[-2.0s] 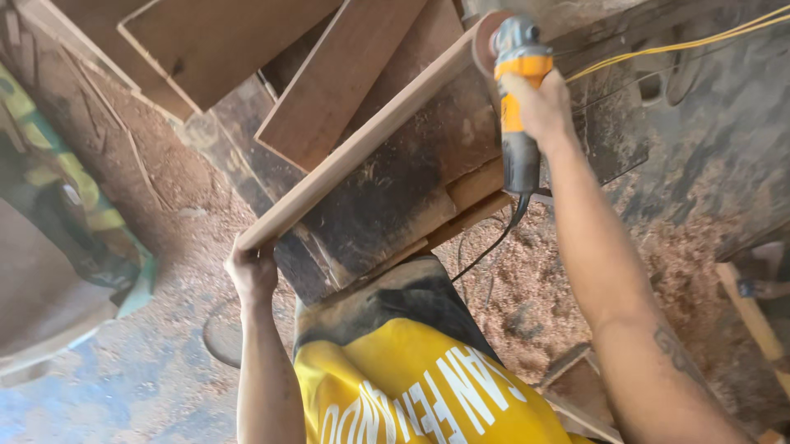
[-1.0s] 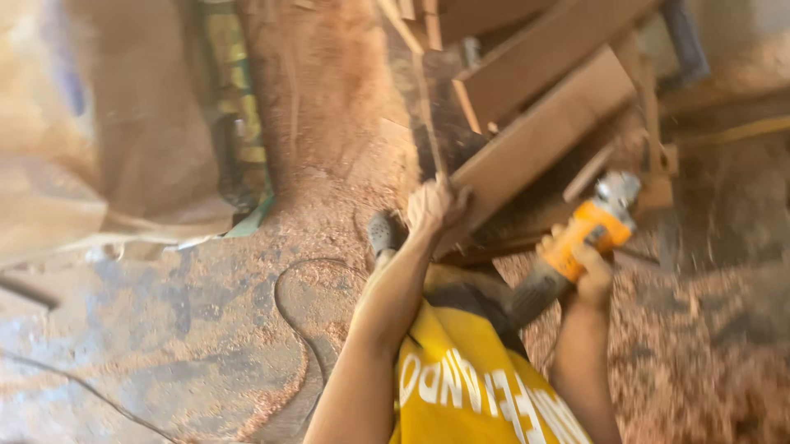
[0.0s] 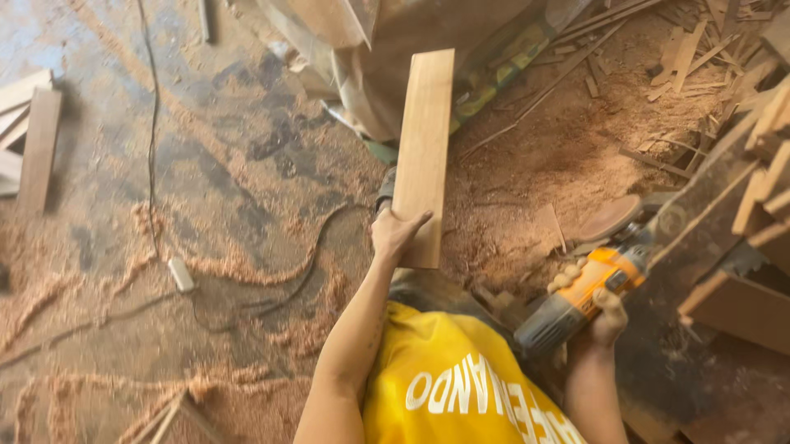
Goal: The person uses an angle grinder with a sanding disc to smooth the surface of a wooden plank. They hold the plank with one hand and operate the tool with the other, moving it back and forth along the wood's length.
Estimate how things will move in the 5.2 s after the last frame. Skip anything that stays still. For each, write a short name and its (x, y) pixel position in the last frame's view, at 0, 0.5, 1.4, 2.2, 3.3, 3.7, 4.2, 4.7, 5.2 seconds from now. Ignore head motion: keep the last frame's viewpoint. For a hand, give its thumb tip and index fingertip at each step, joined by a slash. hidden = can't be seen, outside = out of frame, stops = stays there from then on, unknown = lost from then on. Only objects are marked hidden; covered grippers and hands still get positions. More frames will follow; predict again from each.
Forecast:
orange angle grinder with sanding disc: (592, 284) (567, 275) (643, 430) outside (686, 433) (621, 364) (620, 386) (630, 391) (620, 361)
light sanded wooden plank: (423, 154) outside outside stops
reddish-brown wooden plank: (743, 312) (743, 312) (743, 312) outside (659, 306) (700, 311) (704, 329) (705, 350) (697, 369)
left hand: (428, 215)/(392, 211) (371, 20)/(363, 18) (556, 279)/(555, 268) (689, 301)/(684, 273) (529, 210)/(532, 190) (579, 260)/(604, 237) (574, 276)/(595, 246) (577, 279)/(603, 255) (591, 271)/(608, 251)
right hand: (603, 296)/(582, 267) (570, 297)/(556, 266) (643, 442)/(654, 409) outside (657, 420)/(685, 419) (601, 356)/(628, 365) (609, 378)/(635, 397) (621, 380)/(640, 403) (602, 364)/(625, 377)

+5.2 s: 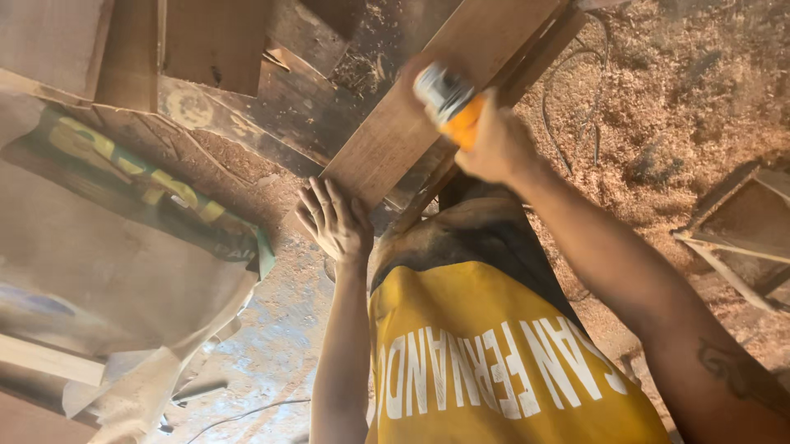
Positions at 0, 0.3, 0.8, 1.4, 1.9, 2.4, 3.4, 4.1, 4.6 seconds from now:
orange angle grinder with sanding disc: (459, 117) (558, 34) (492, 106) (543, 47) (473, 86) (512, 19) (466, 133) (509, 67) (531, 8)
reddish-brown wooden plank: (423, 101) (434, 90) (442, 92) (448, 78) (442, 81) (442, 75) (463, 72) stops
right hand: (464, 150)/(483, 99) (537, 62)/(583, 1) (483, 136)/(522, 84) (526, 58)/(545, 29) (472, 126)/(506, 65) (491, 47)/outside (472, 165)/(496, 107) (505, 111)/(544, 48) (514, 35)/outside

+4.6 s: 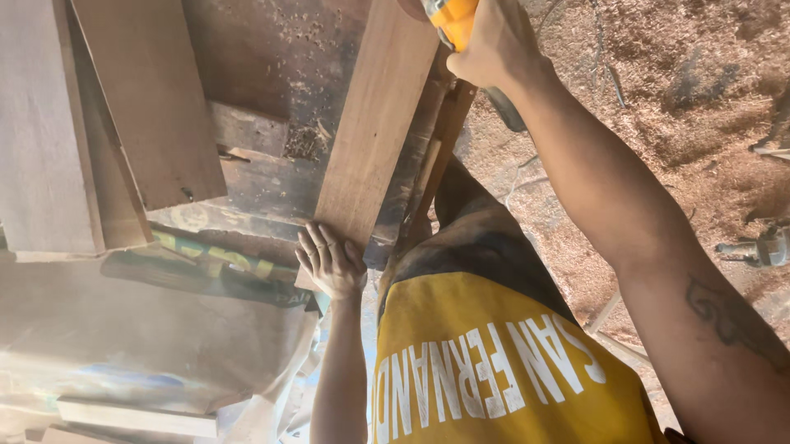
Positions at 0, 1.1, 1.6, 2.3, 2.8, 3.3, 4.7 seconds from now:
orange angle grinder with sanding disc: (462, 25) (440, 105) (504, 26) (404, 168) (407, 151) (440, 100) (469, 133)
reddish-brown wooden plank: (377, 113) (367, 127) (385, 117) (397, 114) (393, 121) (374, 148) (388, 135)
left hand: (345, 239)/(319, 222) (347, 232)/(323, 216) (353, 230)/(330, 213) (333, 235)/(300, 247) (336, 241)/(314, 240) (333, 248)/(310, 250) (323, 241)/(317, 235)
right hand: (456, 52)/outside (444, 140)/(468, 68) (489, 60)/outside (424, 196)/(420, 141) (417, 183)/(414, 127) (434, 129)/(445, 75) (462, 160)/(483, 113)

